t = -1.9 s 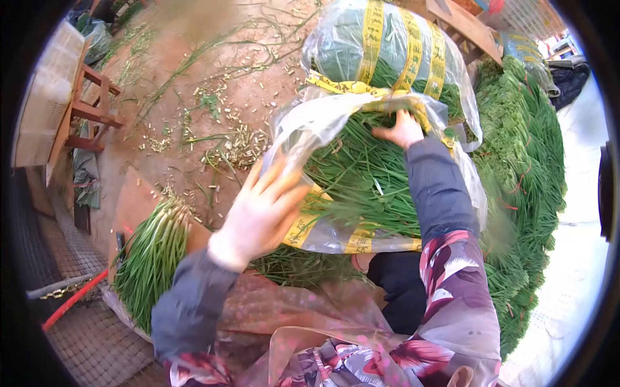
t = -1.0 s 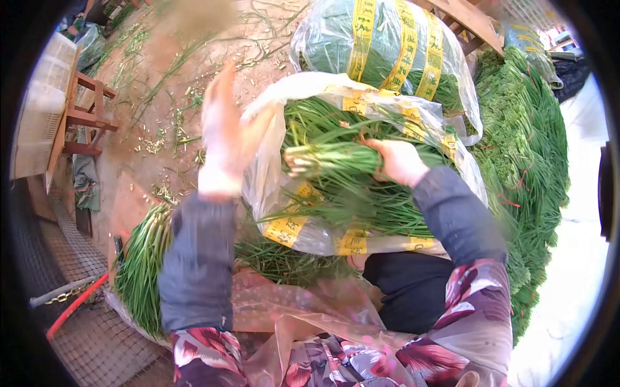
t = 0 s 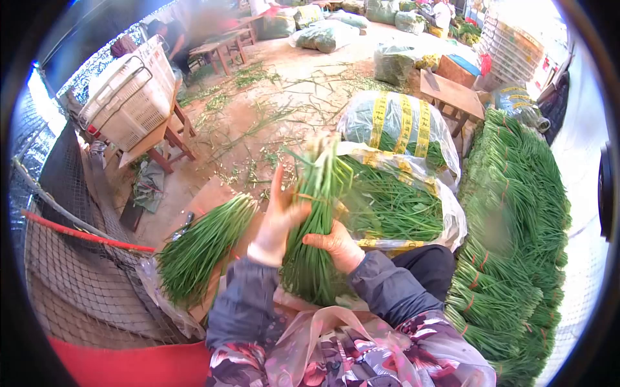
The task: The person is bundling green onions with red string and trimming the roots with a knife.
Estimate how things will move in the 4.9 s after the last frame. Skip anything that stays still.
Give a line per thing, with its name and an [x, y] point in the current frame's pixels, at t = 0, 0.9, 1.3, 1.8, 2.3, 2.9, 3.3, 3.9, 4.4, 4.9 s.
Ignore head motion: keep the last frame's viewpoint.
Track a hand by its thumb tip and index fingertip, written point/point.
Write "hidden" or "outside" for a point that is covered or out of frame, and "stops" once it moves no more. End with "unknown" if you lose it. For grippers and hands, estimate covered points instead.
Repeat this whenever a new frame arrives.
slim bunch of green onions: [315, 221] [250, 275] [281, 266] [285, 271] [247, 294] [262, 295] [246, 301] [255, 286] [258, 280] [260, 262]
left hand: [314, 230]/[282, 185] [262, 321]/[258, 306] [285, 312]/[263, 272] [291, 319]/[293, 299] [252, 337]/[253, 312] [262, 342]/[257, 310] [253, 343]/[254, 328] [265, 325]/[260, 302] [273, 309]/[260, 285] [272, 307]/[249, 278]
right hand: [303, 240]/[299, 215] [336, 225]/[331, 215] [283, 244]/[277, 237] [295, 241]/[296, 206] [305, 236]/[307, 222] [284, 239]/[280, 243] [339, 256]/[339, 241] [284, 275]/[290, 261] [268, 281]/[265, 269] [310, 265]/[299, 250]

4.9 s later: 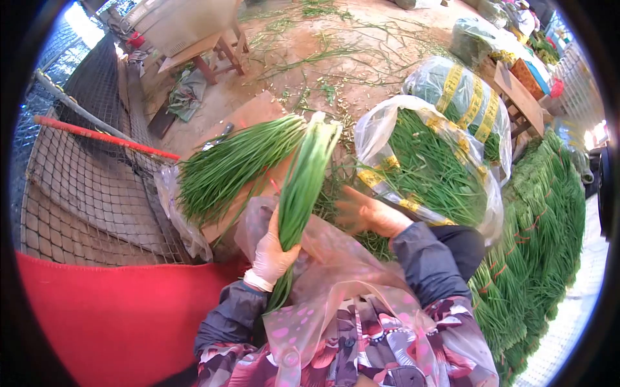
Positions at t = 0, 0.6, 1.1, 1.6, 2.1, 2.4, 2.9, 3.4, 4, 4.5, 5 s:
slim bunch of green onions: [303, 192] [331, 196] [318, 209] [278, 206] [286, 219] [292, 219] [268, 224] [291, 230] [291, 234] stops
left hand: [302, 247]/[285, 207] [333, 266]/[333, 231] [303, 263]/[300, 236] [276, 264]/[271, 236] [273, 267]/[268, 242] [274, 269]/[269, 242] [261, 280]/[260, 247] [264, 268]/[262, 242] [265, 278]/[262, 251] [266, 270]/[265, 242] [265, 274]/[268, 244]
right hand: [360, 211]/[347, 189] [341, 204]/[318, 188] [355, 167]/[355, 148] [347, 195]/[349, 181] [348, 240]/[342, 237] [344, 208]/[347, 209] [398, 182]/[398, 182] [313, 187]/[311, 150] [361, 173]/[360, 166] [314, 207]/[313, 197] [337, 185]/[337, 184]

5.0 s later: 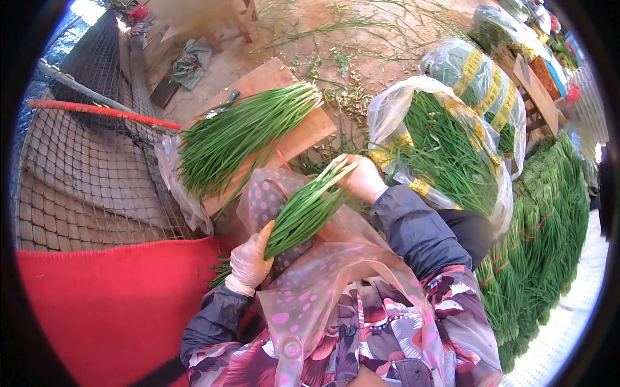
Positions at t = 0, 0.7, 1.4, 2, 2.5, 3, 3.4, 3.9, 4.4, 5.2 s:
slim bunch of green onions: [300, 213] [308, 218] [282, 210] [284, 205] [291, 204] [209, 123] [270, 124] [276, 134] stops
thick leafy bunch of green onions: hidden hidden hidden hidden hidden hidden hidden hidden [464, 162] [462, 144]
left hand: [268, 253]/[272, 222] [269, 256]/[277, 224] [262, 267]/[262, 232] [274, 263]/[271, 230] [270, 260]/[268, 229] [190, 184]/[190, 150] [248, 150]/[246, 132] [238, 128]/[238, 106] [432, 180]/[448, 169] [425, 205]/[426, 205]
right hand: [349, 160]/[349, 159] [357, 175]/[360, 168] [421, 176]/[423, 175] [335, 150]/[335, 142] [357, 146]/[356, 154] [340, 189]/[336, 171] [285, 133]/[288, 131] [426, 151]/[421, 148] [471, 221]/[490, 192] [484, 191]/[494, 174]

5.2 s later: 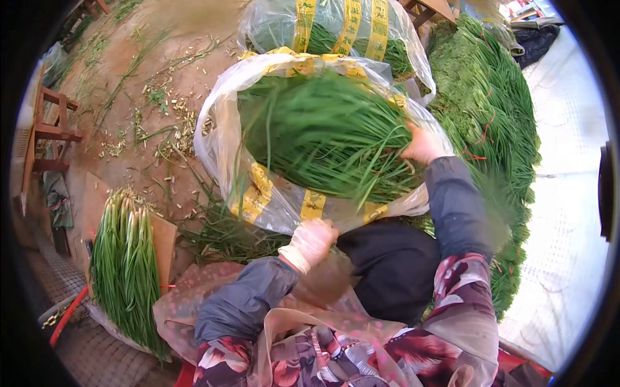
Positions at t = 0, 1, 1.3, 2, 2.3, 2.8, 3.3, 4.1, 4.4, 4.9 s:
open clear plastic sack with yellow tape: [320, 147] [340, 138] stops
thick leafy bunch of green onions: [334, 131] [360, 122] [345, 132] [271, 206] [253, 222] [71, 221] [217, 277] [286, 315] [273, 363] [215, 327]
left hand: [328, 238]/[329, 237] [349, 219]/[352, 210] [325, 201]/[328, 190] [270, 224]/[305, 209] [255, 265]/[290, 239] [239, 307]/[211, 272] [260, 305]/[244, 280] [216, 374]/[282, 350] [231, 330]/[240, 306] outside/[240, 364]
right hand: [399, 161]/[403, 125] [427, 150]/[421, 105] [407, 176]/[396, 157] [353, 185]/[348, 197] [328, 194]/[294, 194] [191, 339]/[151, 295] [229, 282]/[213, 276] [272, 313]/[258, 292] [290, 386]/outside [242, 370]/[199, 343]

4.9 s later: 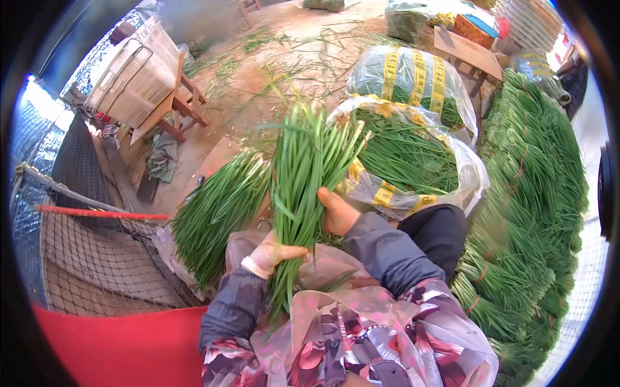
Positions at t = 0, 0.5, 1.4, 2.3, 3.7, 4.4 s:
thick leafy bunch of green onions: [303, 193] [298, 204] [267, 231] [271, 256] stops
left hand: [305, 250]/[303, 227] [303, 275]/[305, 256] [252, 279]/[242, 257] [243, 284]/[245, 267] [245, 292]/[241, 265] [249, 296]/[241, 266]
right hand: [314, 193]/[290, 194] [340, 169]/[300, 171] [323, 185]/[311, 188] [295, 239]/[292, 218] [309, 178]/[304, 182] [298, 208]/[299, 208]

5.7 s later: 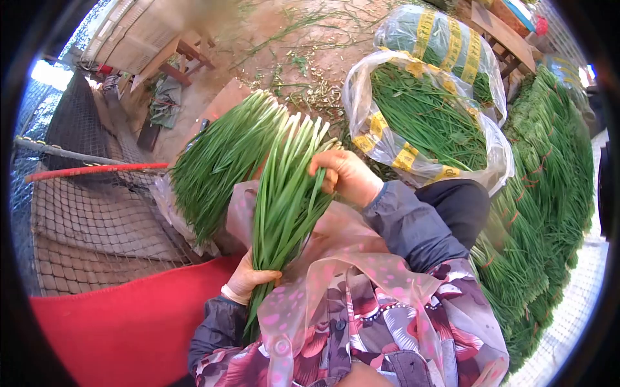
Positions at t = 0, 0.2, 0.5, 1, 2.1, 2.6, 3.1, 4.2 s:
thick leafy bunch of green onions: [286, 205] [299, 204] [275, 204] [268, 193] [269, 200] [278, 211] [281, 213] [291, 165]
left hand: [282, 275]/[280, 244] [283, 277]/[282, 245] [270, 274]/[268, 247] [271, 259]/[268, 239] [274, 263]/[276, 239] [274, 278]/[287, 243] [273, 282]/[287, 246] [324, 257]/[318, 234]
right hand: [312, 163]/[309, 173] [375, 111]/[372, 112] [355, 139]/[363, 136] [338, 161]/[340, 162] [306, 169]/[300, 177] [292, 202]/[291, 173] [290, 214]/[294, 205] [306, 153]/[290, 150]

